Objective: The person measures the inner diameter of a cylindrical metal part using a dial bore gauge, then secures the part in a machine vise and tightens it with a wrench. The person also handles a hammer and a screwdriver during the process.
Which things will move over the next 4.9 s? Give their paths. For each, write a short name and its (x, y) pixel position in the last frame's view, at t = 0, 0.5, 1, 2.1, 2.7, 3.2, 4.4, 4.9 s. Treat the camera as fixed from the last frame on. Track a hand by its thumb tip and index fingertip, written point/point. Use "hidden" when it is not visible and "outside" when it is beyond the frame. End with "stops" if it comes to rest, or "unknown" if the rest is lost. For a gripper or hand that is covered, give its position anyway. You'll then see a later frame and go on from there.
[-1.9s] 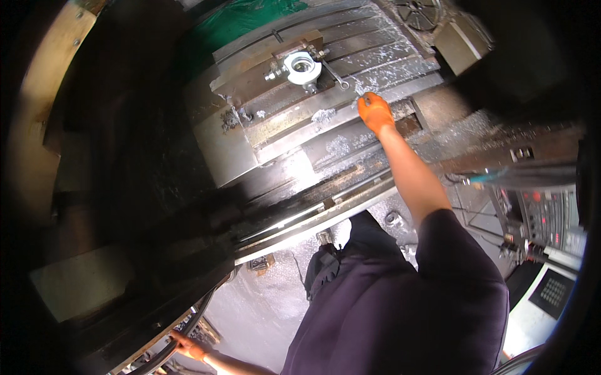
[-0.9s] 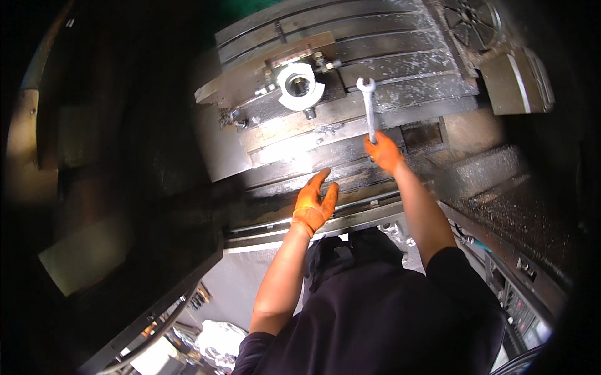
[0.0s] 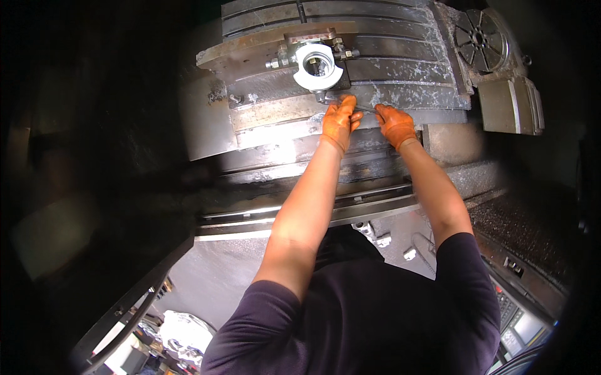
steel combination wrench: (361, 108) (360, 95) (361, 99) (337, 155) (357, 76) (349, 78) stops
left hand: (350, 97)/(352, 101) (343, 89)/(349, 90) (347, 88)/(352, 90) (347, 127)/(358, 128) (319, 96)/(322, 98) (261, 62)/(274, 65) (278, 53)/(283, 73) (272, 50)/(279, 71)
right hand: (377, 116)/(376, 109) (380, 99)/(377, 93) (388, 111)/(393, 107) (335, 205)/(342, 191) (355, 91)/(364, 90) (348, 93)/(338, 99) (341, 106)/(334, 100) (351, 101)/(340, 96)

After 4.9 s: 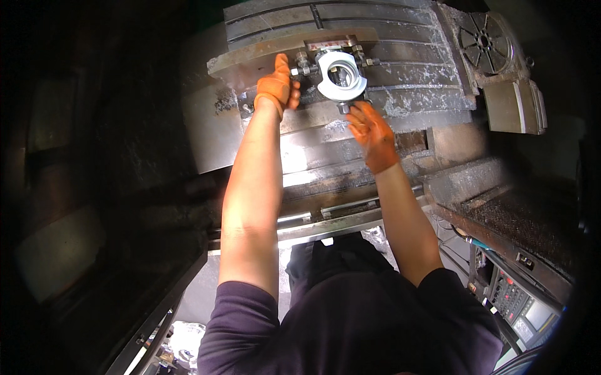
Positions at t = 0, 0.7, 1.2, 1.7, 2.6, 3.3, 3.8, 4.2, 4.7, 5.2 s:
bored cylindrical metal part: (341, 76) (341, 76) (341, 76) (342, 77) (343, 75) (355, 149) (375, 235) (344, 278) (325, 289) (333, 278)
steel hex clamping nut: (344, 108) (344, 109) (345, 112) (345, 117) hidden (376, 76) stops
left hand: (288, 57)/(296, 78) (280, 65)/(299, 79) (316, 92)/(342, 91) (317, 95)/(341, 93) (328, 98)/(326, 86) (349, 161)/(350, 138) (356, 243)/(367, 219) (312, 256)/(318, 237) (306, 257)/(310, 248) (308, 257)/(313, 249)
right hand: (371, 110)/(358, 104) (374, 107)/(360, 102) (368, 115)/(357, 105) (360, 114)/(351, 109) (375, 77)/(373, 71) (371, 151)/(363, 139) (367, 230)/(362, 225) (335, 277)/(331, 276) (319, 287)/(314, 287) (328, 275)/(324, 280)

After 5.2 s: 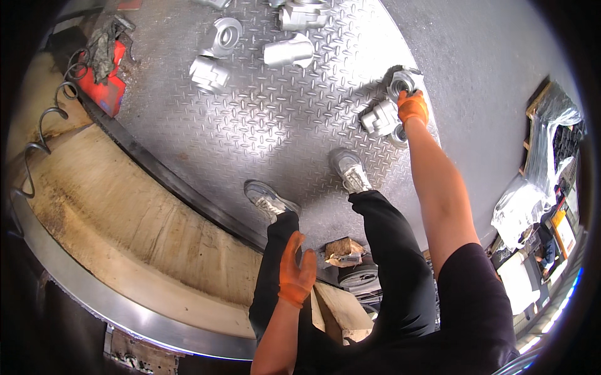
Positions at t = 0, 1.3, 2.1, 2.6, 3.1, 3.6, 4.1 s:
bored cylindrical metal part: (288, 52) outside outside outside outside outside outside

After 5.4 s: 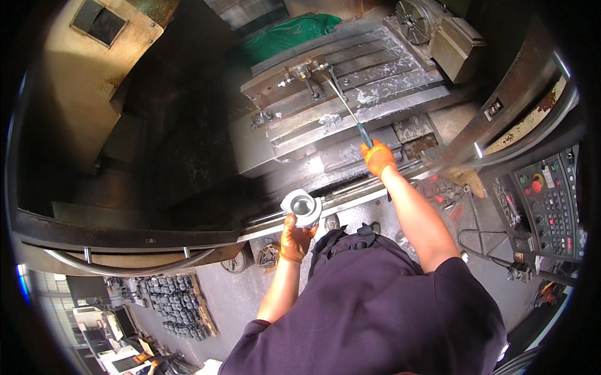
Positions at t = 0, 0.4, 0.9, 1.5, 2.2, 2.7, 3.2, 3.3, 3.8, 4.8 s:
bored cylindrical metal part: (301, 206) (303, 193) (295, 150) (316, 111) (321, 120) (312, 88) (313, 86) (315, 87) (309, 82) (309, 84)
teal air gun with long nozzle: (364, 136) (386, 153) (495, 180) (470, 158) (470, 158) (470, 158) (470, 158) (470, 158) (470, 158) hidden
left hand: (290, 216)/(295, 208) (289, 204)/(298, 197) (282, 156)/(290, 151) (304, 115)/(316, 112) (303, 117)/(322, 115) (299, 90)/(313, 88) (300, 87)/(315, 87) (300, 87)/(315, 88) (298, 82)/(310, 82) (308, 89)/(308, 72)
right hand: (362, 146)/(366, 147) (384, 157)/(389, 147) (480, 174)/(486, 167) (450, 156)/(457, 147) (331, 130)/(330, 128) (323, 95)/(320, 95) (323, 92)/(321, 91) (325, 93)/(322, 93) (318, 90)/(316, 89) (350, 86)/(348, 81)

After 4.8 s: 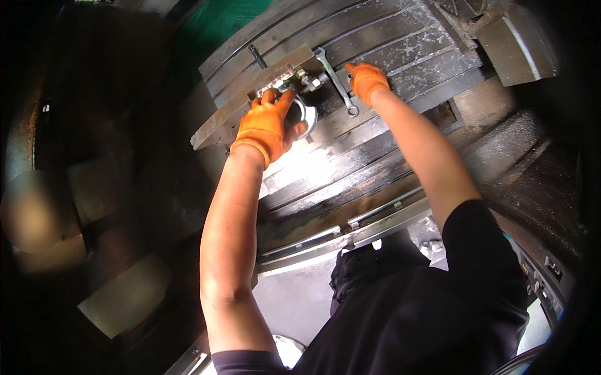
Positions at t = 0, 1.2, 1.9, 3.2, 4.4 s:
steel hex clamping nut: (351, 79) (312, 136) (317, 138) (317, 138) (313, 132)
left hand: (298, 127)/(292, 92) (296, 102)/(294, 82) (299, 115)/(294, 86) stops
right hand: (355, 79)/(350, 67) (318, 133)/(310, 137) (305, 136)/(317, 133) (307, 140)/(317, 133) (318, 147)/(310, 141)

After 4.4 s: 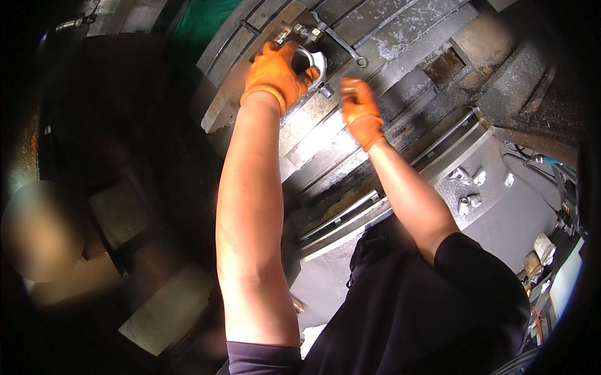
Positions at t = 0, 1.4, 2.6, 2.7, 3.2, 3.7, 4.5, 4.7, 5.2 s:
steel combination wrench: (339, 39) (333, 37) (349, 66) (340, 67) (331, 62) (359, 80) (328, 68) (335, 67) (352, 64)
steel hex clamping nut: (326, 91) hidden (316, 95) (314, 98) (314, 94) (336, 90) (314, 97) (316, 95) (322, 92)
left hand: (309, 74)/(294, 48) (308, 81)/(292, 51) (315, 65)/(298, 47) (313, 66)/(298, 48) (311, 68)/(293, 48) (311, 72)/(296, 47) (315, 68)/(296, 43) (315, 60)/(293, 39) (316, 72)/(297, 44)
right hand: (335, 106)/(326, 100) (348, 43)/(354, 48) (409, 52)/(376, 48) (401, 54)/(368, 53) (353, 50)/(351, 40) (376, 74)/(378, 66) (373, 62)/(357, 55) (335, 84)/(331, 72) (375, 50)/(373, 43)

